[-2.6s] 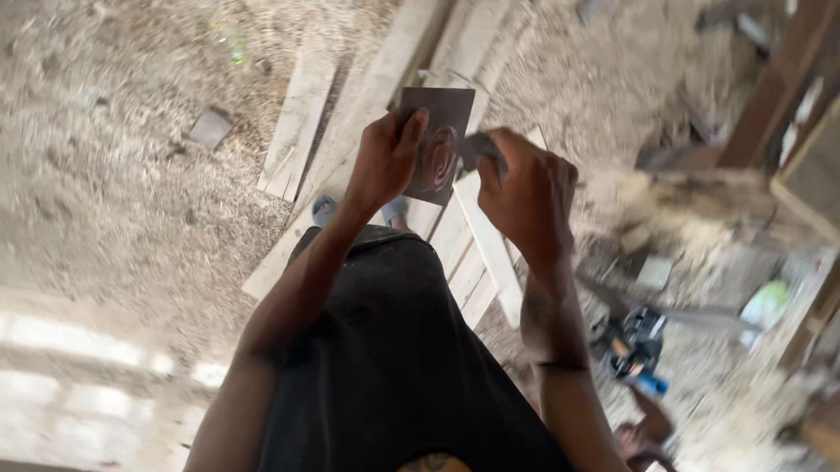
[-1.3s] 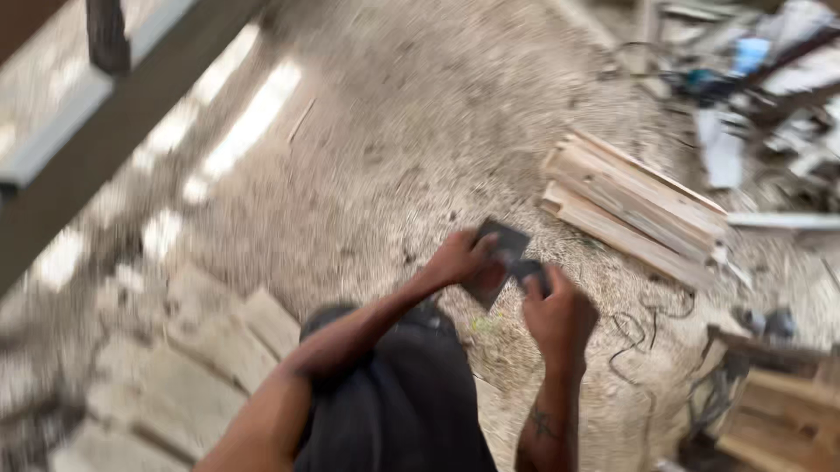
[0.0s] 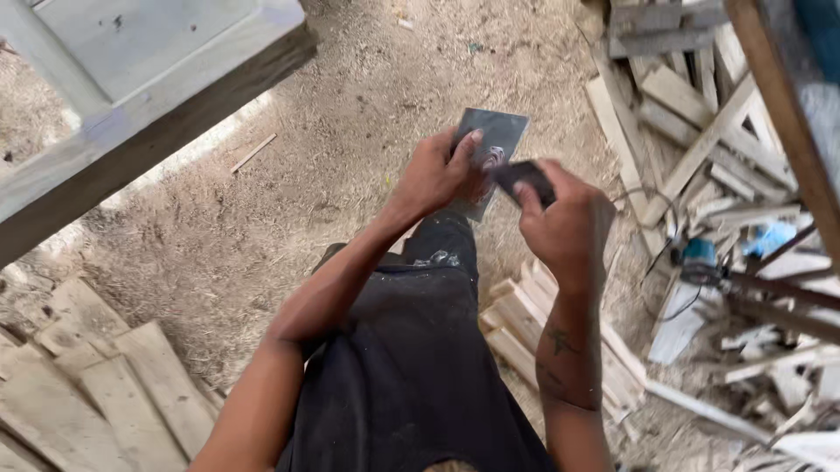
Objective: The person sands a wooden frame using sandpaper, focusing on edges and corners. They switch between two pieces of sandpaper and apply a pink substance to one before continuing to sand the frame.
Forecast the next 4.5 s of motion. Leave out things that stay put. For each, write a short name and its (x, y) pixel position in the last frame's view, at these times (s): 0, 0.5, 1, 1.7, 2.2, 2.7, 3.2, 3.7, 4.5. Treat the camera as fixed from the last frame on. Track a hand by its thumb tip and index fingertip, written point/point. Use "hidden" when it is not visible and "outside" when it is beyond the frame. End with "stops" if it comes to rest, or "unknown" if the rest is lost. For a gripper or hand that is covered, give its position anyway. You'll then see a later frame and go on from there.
large metal plate with pink putty: (486, 160) outside outside outside outside outside outside (437, 14) outside
small metal putty scraper: (524, 184) outside outside outside outside outside outside outside outside
left hand: (478, 136)/(474, 144) outside outside outside outside outside outside outside outside
right hand: (513, 197)/(520, 178) outside outside outside outside outside outside outside outside

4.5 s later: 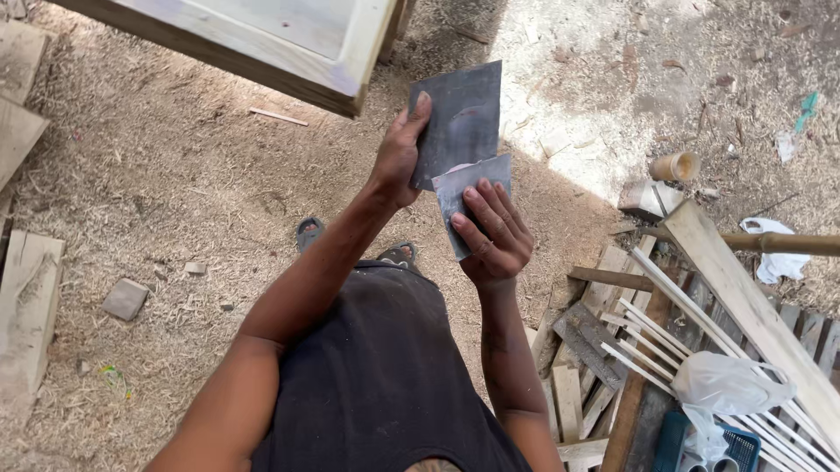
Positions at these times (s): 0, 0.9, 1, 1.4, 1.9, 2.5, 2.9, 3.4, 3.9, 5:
large metal plate with pink putty: (457, 123) (163, 99) (174, 89) (167, 33) outside outside outside outside outside outside
small metal putty scraper: (474, 201) (435, 196) (433, 185) (447, 104) outside outside outside (242, 5) (278, 38) outside
left hand: (420, 97)/(451, 99) (98, 73)/(141, 59) (115, 69)/(148, 56) (121, 22)/(150, 12) outside outside outside outside outside outside
right hand: (454, 224)/(451, 216) (444, 189)/(452, 177) (446, 181)/(450, 168) (444, 116)/(452, 103) outside outside outside (261, 4)/outside (281, 44)/(261, 40) outside

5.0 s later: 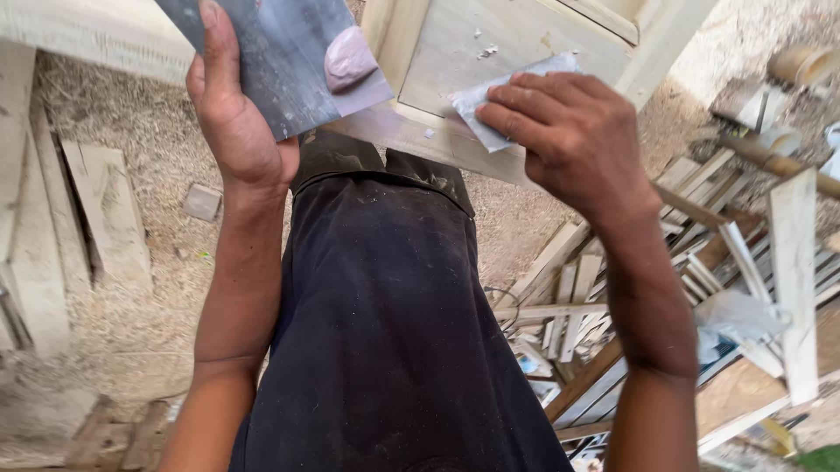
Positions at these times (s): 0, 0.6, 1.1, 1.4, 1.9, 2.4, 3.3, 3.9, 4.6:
large metal plate with pink putty: (282, 46) (257, 95) (279, 82) (383, 108) (401, 204) (418, 172) (409, 261) (427, 226) (429, 231)
small metal putty scraper: (514, 100) (477, 120) (559, 160) (579, 226) (593, 190) (648, 94) (438, 80) (480, 113) (451, 97)
left hand: (199, 30)/outside (198, 104)/(230, 59) (210, 78)/(261, 48) (311, 127)/(364, 58) (344, 236)/(388, 189) (384, 207)/(427, 201) (405, 287)/(390, 263) (421, 253)/(412, 230) (422, 257)/(415, 233)
right hand: (513, 103)/(486, 113) (512, 130)/(481, 120) (556, 168)/(553, 150) (579, 256)/(601, 250) (591, 229)/(589, 199) (638, 126)/(619, 137) (462, 53)/(439, 82) (509, 92)/(479, 110) (479, 89)/(432, 98)

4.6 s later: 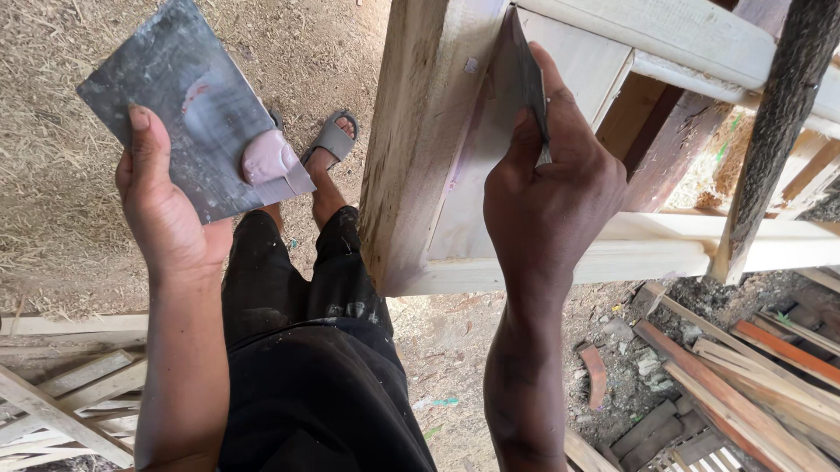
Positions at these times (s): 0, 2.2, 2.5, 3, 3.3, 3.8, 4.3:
large metal plate with pink putty: (194, 115) (144, 157) (160, 159) (170, 180) (174, 192) (182, 235) (275, 288)
small metal putty scraper: (530, 81) hidden hidden (479, 201) (461, 230) (452, 262) (553, 151)
left hand: (132, 115)/(163, 88) (75, 164)/(111, 124) (94, 169)/(128, 124) (107, 189)/(139, 138) (115, 205)/(147, 152) (116, 260)/(153, 191) (217, 322)/(249, 256)

